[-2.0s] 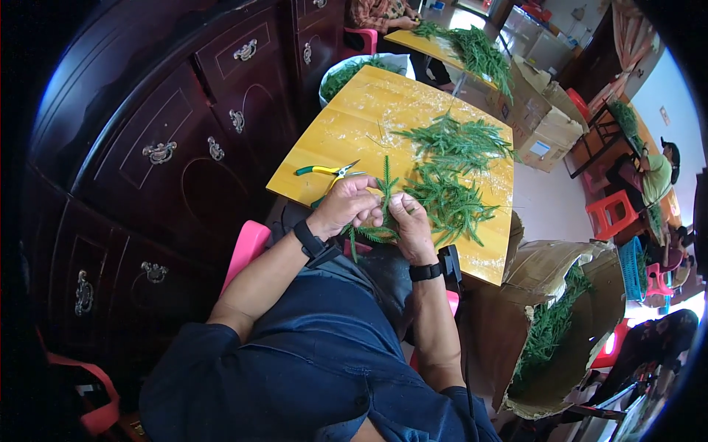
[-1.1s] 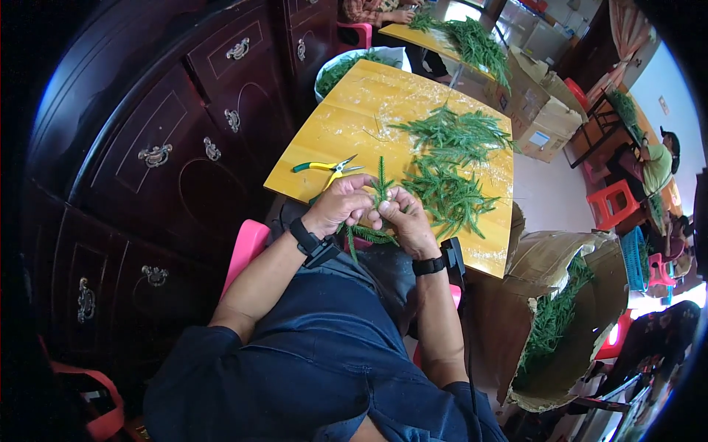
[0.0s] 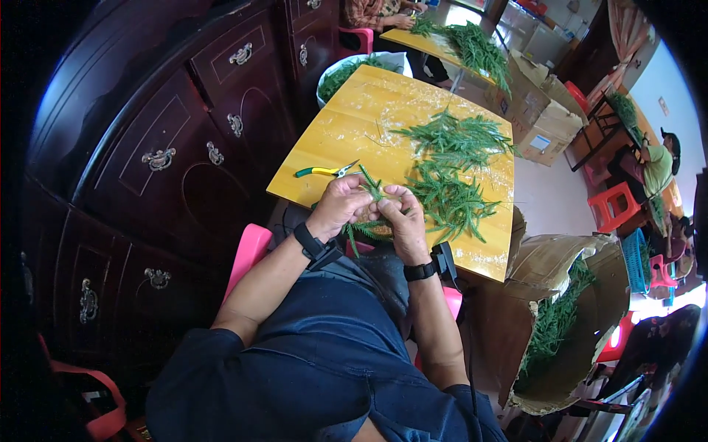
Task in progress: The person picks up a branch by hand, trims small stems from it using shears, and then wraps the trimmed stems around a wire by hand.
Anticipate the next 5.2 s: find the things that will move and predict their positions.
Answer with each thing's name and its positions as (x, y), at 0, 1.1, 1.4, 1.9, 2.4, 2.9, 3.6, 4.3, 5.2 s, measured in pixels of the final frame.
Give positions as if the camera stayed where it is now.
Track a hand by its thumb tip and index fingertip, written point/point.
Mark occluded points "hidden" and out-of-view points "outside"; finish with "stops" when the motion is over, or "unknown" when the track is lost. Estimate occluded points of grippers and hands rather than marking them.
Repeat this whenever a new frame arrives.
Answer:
green artificial fern branch: (370, 213) (370, 216) (370, 218) (369, 217) (368, 222) (366, 230) (366, 216) (366, 221) (371, 241)
left hand: (373, 195)/(379, 189) (372, 198)/(379, 194) (368, 198)/(379, 198) (368, 196)/(375, 197) (367, 199)/(380, 215) (377, 218)/(371, 213) (367, 202)/(367, 203) (371, 196)/(376, 198) (375, 232)/(378, 233)
right hand: (382, 202)/(384, 195) (391, 194)/(386, 201) (391, 198)/(387, 202) (391, 196)/(388, 198) (385, 205)/(382, 208) (381, 206)/(381, 212) (379, 201)/(377, 206) (392, 196)/(388, 203) (381, 216)/(382, 222)

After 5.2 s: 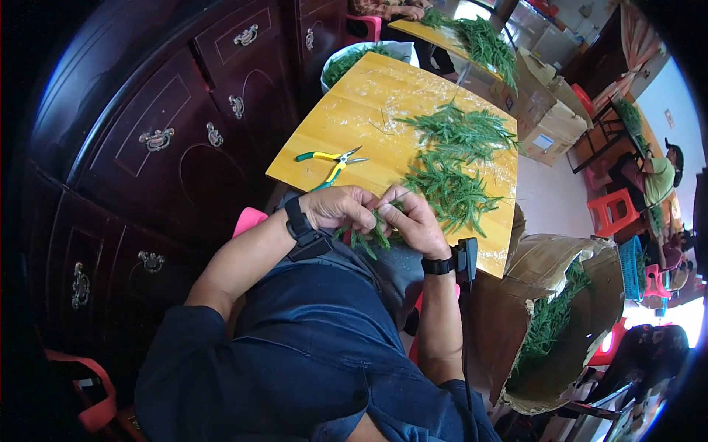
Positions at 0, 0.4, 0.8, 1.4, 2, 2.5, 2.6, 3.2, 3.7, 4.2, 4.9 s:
green artificial fern branch: (371, 230) (366, 224) (362, 218) (364, 209) (362, 217) (366, 239) (370, 238) (362, 234) (365, 225) (382, 220) (421, 191)
left hand: (375, 221)/(378, 222) (363, 193)/(357, 193) (361, 203)/(367, 206) (360, 195)/(365, 193) (357, 190)/(367, 198) (362, 222)/(377, 230) (365, 225)/(374, 232) (363, 202)/(359, 201) (368, 203)/(365, 204) (372, 201)/(366, 198) (447, 178)/(440, 175)
right hand: (382, 205)/(382, 210) (376, 193)/(375, 201) (374, 197)/(371, 203) (376, 196)/(378, 200) (383, 195)/(380, 200) (376, 217)/(375, 221) (376, 216)/(376, 220) (370, 200)/(370, 208) (381, 191)/(378, 199) (383, 198)/(384, 202) (556, 227)/(549, 215)

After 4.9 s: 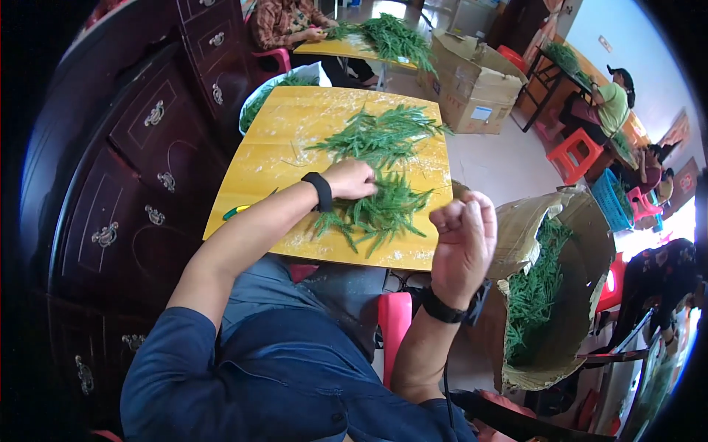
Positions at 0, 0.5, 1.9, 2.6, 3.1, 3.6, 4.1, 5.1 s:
green artificial fern branch: hidden (376, 157) (339, 210) (291, 221) (288, 218) (289, 230) (308, 243) (304, 245)
left hand: (373, 189)/(366, 188) (381, 153)/(374, 149) (325, 207)/(327, 204) (255, 219)/(262, 219) (259, 219)/(264, 218) (254, 213)/(263, 204) (293, 231)/(301, 232) (299, 227)/(302, 222)
right hand: (481, 210)/(472, 198) (577, 357)/(572, 354) (354, 200)/(351, 190) (327, 225)/(320, 209) (337, 220)/(318, 209) (334, 222)/(316, 214) (327, 229)/(317, 229) (314, 225)/(310, 226)

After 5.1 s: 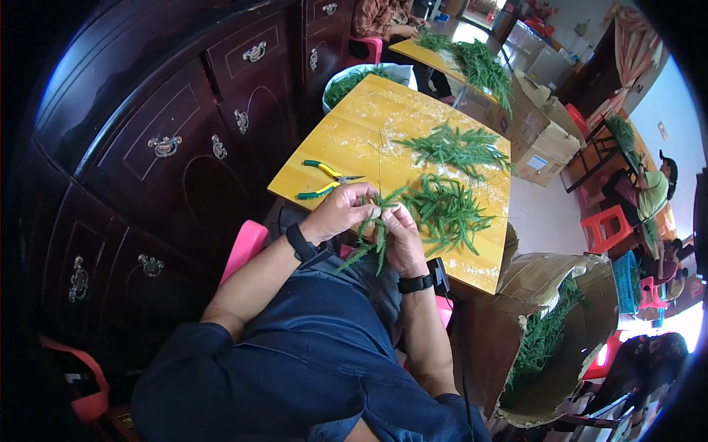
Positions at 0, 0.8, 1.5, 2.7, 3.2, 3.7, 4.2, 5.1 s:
green artificial fern branch: (374, 227) (379, 226) (375, 227) (362, 232) (362, 226) (357, 231) (349, 233) (350, 230)
left hand: (377, 208)/(380, 205) (385, 211)/(391, 205) (382, 213)/(382, 208) (368, 220)/(365, 215) (366, 215)/(363, 211) (366, 210)/(365, 208) (362, 206)/(361, 205) (363, 203)/(362, 203)
right hand: (390, 211)/(383, 211) (402, 214)/(395, 218) (389, 217)/(387, 223) (373, 223)/(372, 226) (370, 219)/(371, 216) (376, 222)/(377, 209) (371, 221)/(370, 211) (370, 219)/(371, 211)

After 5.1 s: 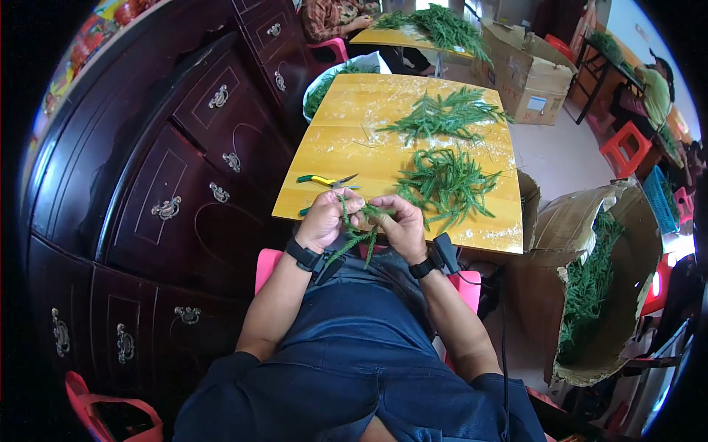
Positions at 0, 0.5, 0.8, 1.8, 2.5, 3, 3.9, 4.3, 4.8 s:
left hand: (359, 200)/(359, 201) (369, 205)/(369, 205) (362, 196)/(363, 195) (365, 202)/(364, 203) (362, 198)/(361, 199) (364, 199)/(365, 202) (361, 213)/(360, 217) (357, 213)/(356, 217) (353, 212)/(351, 215)
right hand: (372, 213)/(371, 205) (379, 200)/(377, 204) (381, 204)/(384, 198) (377, 217)/(371, 218) (381, 207)/(380, 198) (381, 207)/(376, 206) (377, 224)/(375, 220) (371, 227)/(372, 222) (363, 228)/(367, 223)

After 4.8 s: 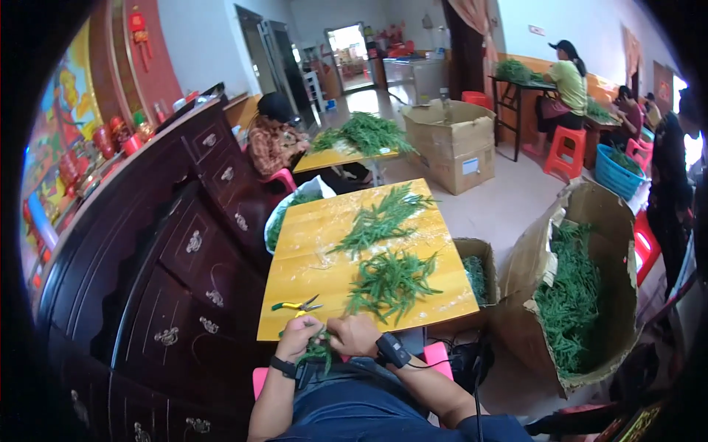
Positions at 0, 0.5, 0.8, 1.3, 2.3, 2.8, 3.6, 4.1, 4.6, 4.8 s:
green artificial fern branch: (320, 347) (322, 349) (325, 342) (334, 334) (335, 346) (334, 344) (313, 332) (317, 334) (322, 319) (323, 322)
left hand: (321, 325)/(320, 328) (320, 324)/(320, 327) (317, 320)/(319, 321) (320, 317)/(323, 312) (316, 332)/(326, 331) (332, 334)/(324, 328) (319, 325)/(315, 319) (311, 319)/(307, 304) (324, 316)/(319, 305) (323, 316)/(317, 305)
right hand: (331, 336)/(334, 331) (335, 332)/(334, 328) (330, 325)/(331, 327) (335, 309)/(331, 317) (330, 318)/(327, 328) (331, 318)/(334, 320) (319, 327)/(323, 326) (327, 314)/(330, 317) (334, 302)/(333, 305) (331, 307)/(330, 306)

